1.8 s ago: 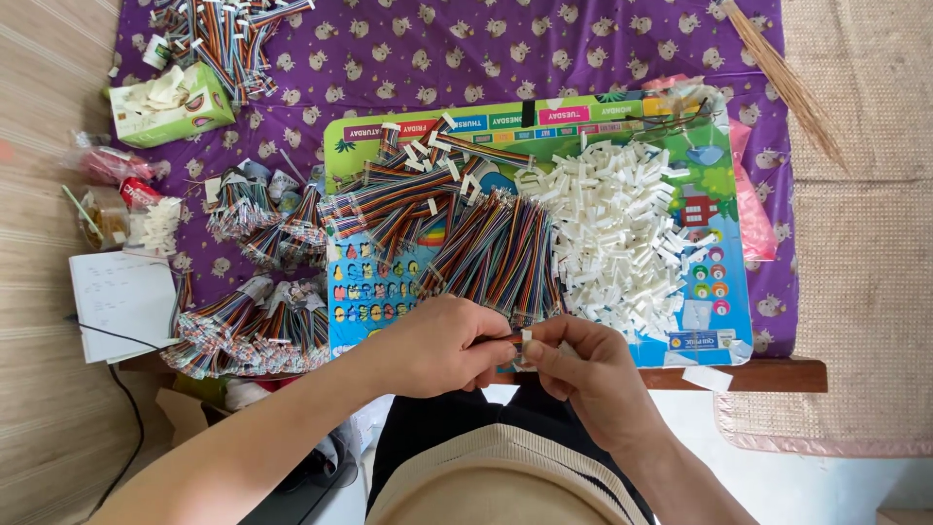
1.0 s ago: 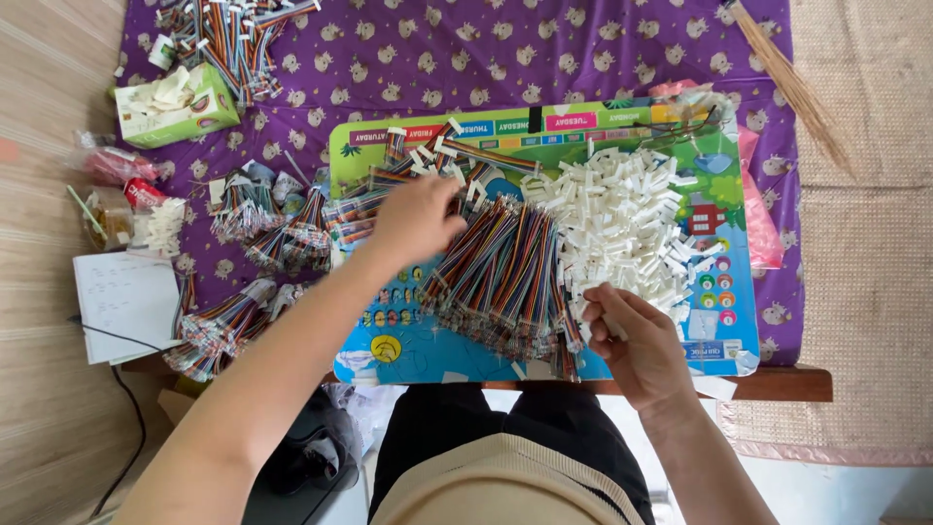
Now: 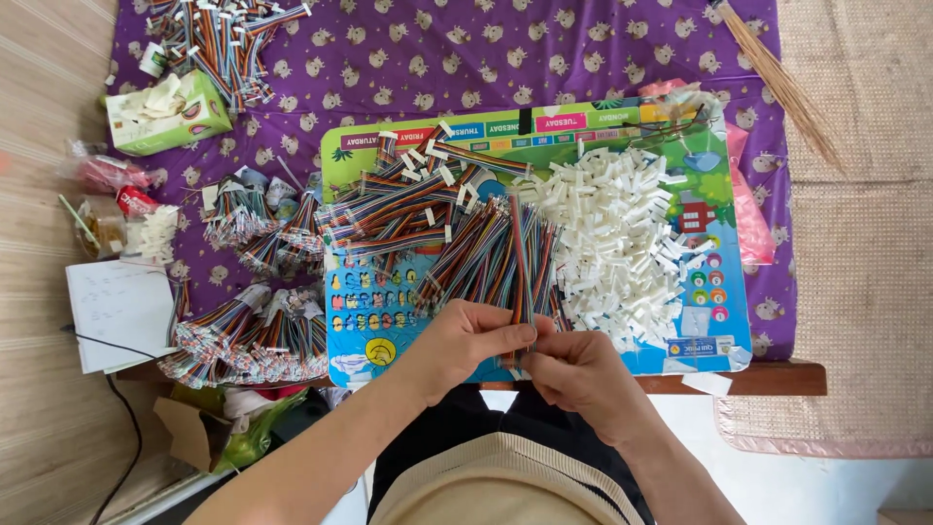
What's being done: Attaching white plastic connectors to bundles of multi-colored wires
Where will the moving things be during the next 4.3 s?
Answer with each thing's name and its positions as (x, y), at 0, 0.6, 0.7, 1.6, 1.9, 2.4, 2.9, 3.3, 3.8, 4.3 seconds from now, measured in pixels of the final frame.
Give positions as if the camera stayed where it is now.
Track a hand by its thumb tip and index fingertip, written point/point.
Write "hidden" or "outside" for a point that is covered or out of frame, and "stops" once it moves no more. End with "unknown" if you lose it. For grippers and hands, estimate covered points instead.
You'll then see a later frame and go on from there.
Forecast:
multi-colored wire bundle: (520, 277) (529, 358) (533, 366) (524, 377) (518, 378) (513, 367) (507, 334) (496, 358) (464, 379) (458, 385)
white plastic connector: hidden hidden hidden hidden hidden hidden (570, 315) (536, 340) (551, 355) (547, 365)
white plastic connector: hidden hidden hidden hidden hidden hidden (603, 334) (601, 342) (598, 351) (595, 360)
left hand: (538, 333)/(552, 327) (565, 332)/(569, 343) (563, 337)/(538, 360) (566, 342)/(575, 346) (562, 346)/(559, 360) (558, 336)/(557, 348) (527, 334)/(531, 353) (536, 367)/(555, 363) (535, 372)/(533, 388) (529, 381)/(518, 397)
right hand: (523, 356)/(550, 388) (578, 294)/(547, 289) (569, 292)/(540, 292) (572, 308)/(552, 312) (566, 310)/(548, 317) (564, 306)/(546, 315) (568, 337)/(570, 306) (554, 356)/(535, 336) (561, 366)/(544, 347) (556, 377)/(543, 355)

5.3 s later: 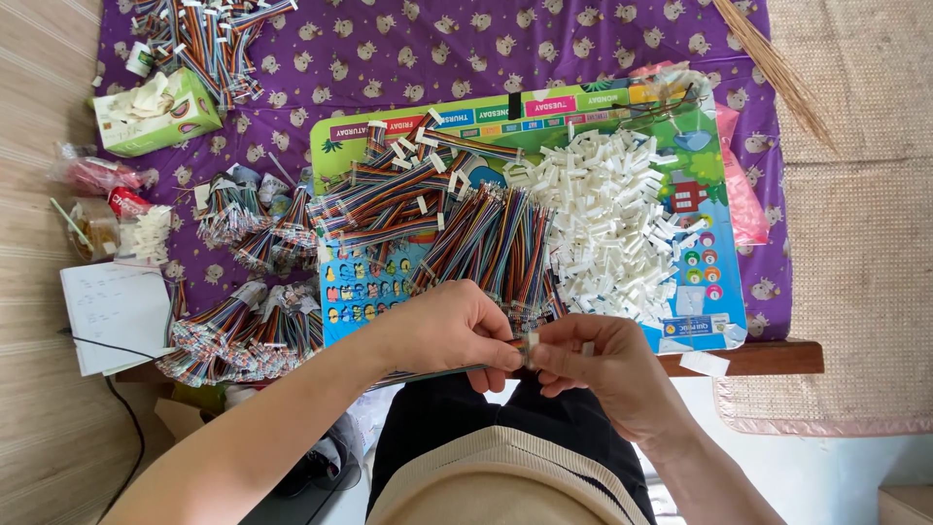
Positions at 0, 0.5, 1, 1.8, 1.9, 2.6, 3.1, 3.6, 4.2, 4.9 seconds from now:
multi-colored wire bundle: (449, 370) (491, 345) (480, 311) (355, 203) (385, 202) stops
multi-colored wire bundle: hidden hidden hidden hidden hidden (543, 247) (505, 277) (509, 346) stops
white plastic connector: (532, 346) (526, 347) (528, 319) hidden hidden (448, 194) stops
left hand: (522, 364)/(504, 379) (509, 359)/(485, 386) (513, 333)/(488, 349) (451, 215)/(457, 188) (480, 241)/(485, 231) (550, 308)/(569, 314) (500, 216)/(522, 214) (560, 312)/(567, 318) (556, 314)/(559, 320) (551, 317)/(530, 339)
right hand: (533, 357)/(528, 345) (522, 360)/(523, 353) (533, 333)/(527, 322) (518, 302)/(553, 302) (526, 306)/(549, 309) (551, 328)/(548, 346) (522, 362)/(536, 382) (578, 281)/(552, 279) (575, 286)/(549, 280) (572, 267)/(526, 296)

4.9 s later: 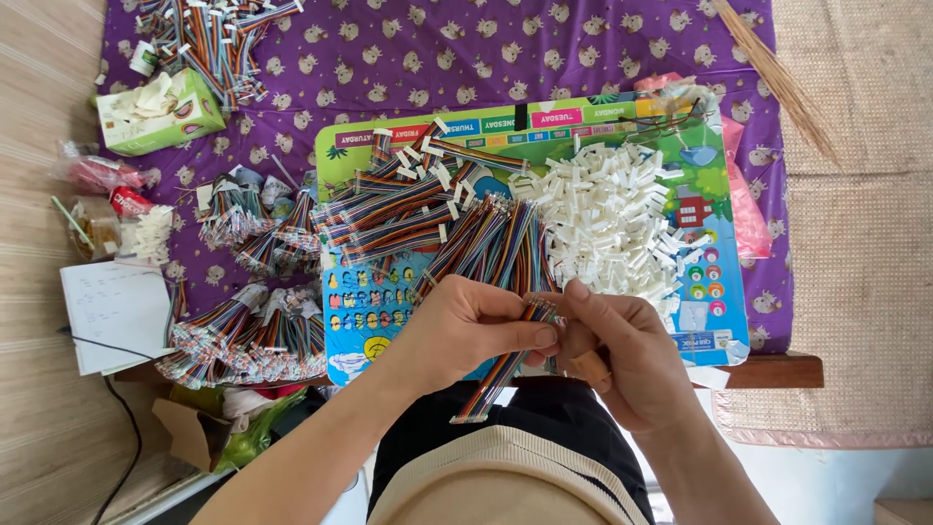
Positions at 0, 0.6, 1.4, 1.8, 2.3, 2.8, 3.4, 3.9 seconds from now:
multi-colored wire bundle: (506, 365) (514, 371) (505, 364) (513, 338) (490, 379) (455, 379) stops
white plastic connector: hidden hidden hidden hidden (557, 332) (553, 354) stops
left hand: (553, 336)/(532, 358) (557, 342)/(559, 346) (553, 325)/(561, 343) (542, 325)/(555, 336) (535, 382)/(545, 386) (531, 369)/(529, 385) (534, 369)/(528, 386) (530, 375)/(519, 388)
right hand: (576, 286)/(529, 313) (557, 289)/(539, 309) (568, 293)/(541, 301) (598, 310)/(545, 293) (565, 350)/(546, 323) (566, 363)/(547, 338) (563, 362)/(548, 340) (556, 367)/(546, 345)

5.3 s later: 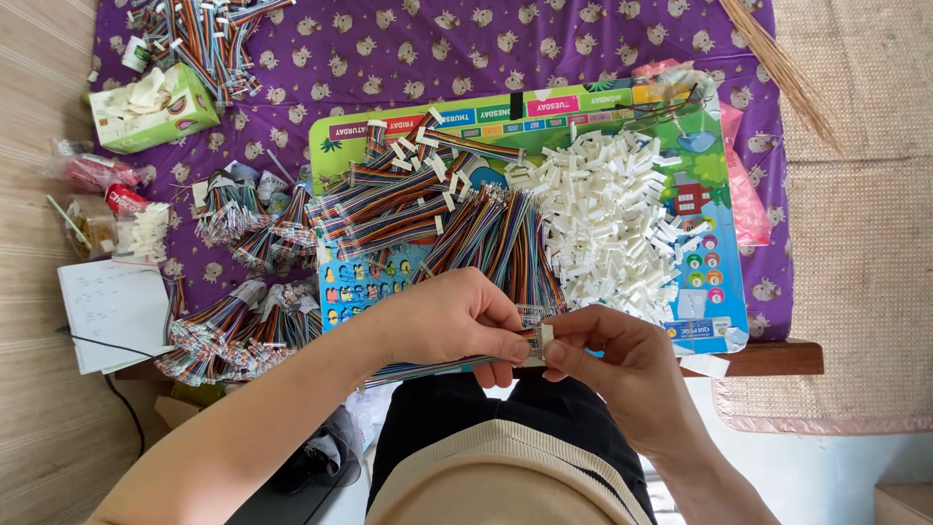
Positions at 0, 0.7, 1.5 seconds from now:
multi-colored wire bundle: (449, 365) (487, 354) (385, 206)
white plastic connector: (547, 338) (534, 342) (428, 187)
left hand: (531, 354)/(516, 372) (521, 349)/(498, 381) (421, 206)/(419, 205)
right hand: (548, 352)/(545, 331) (533, 352)/(530, 344) (652, 234)/(675, 220)

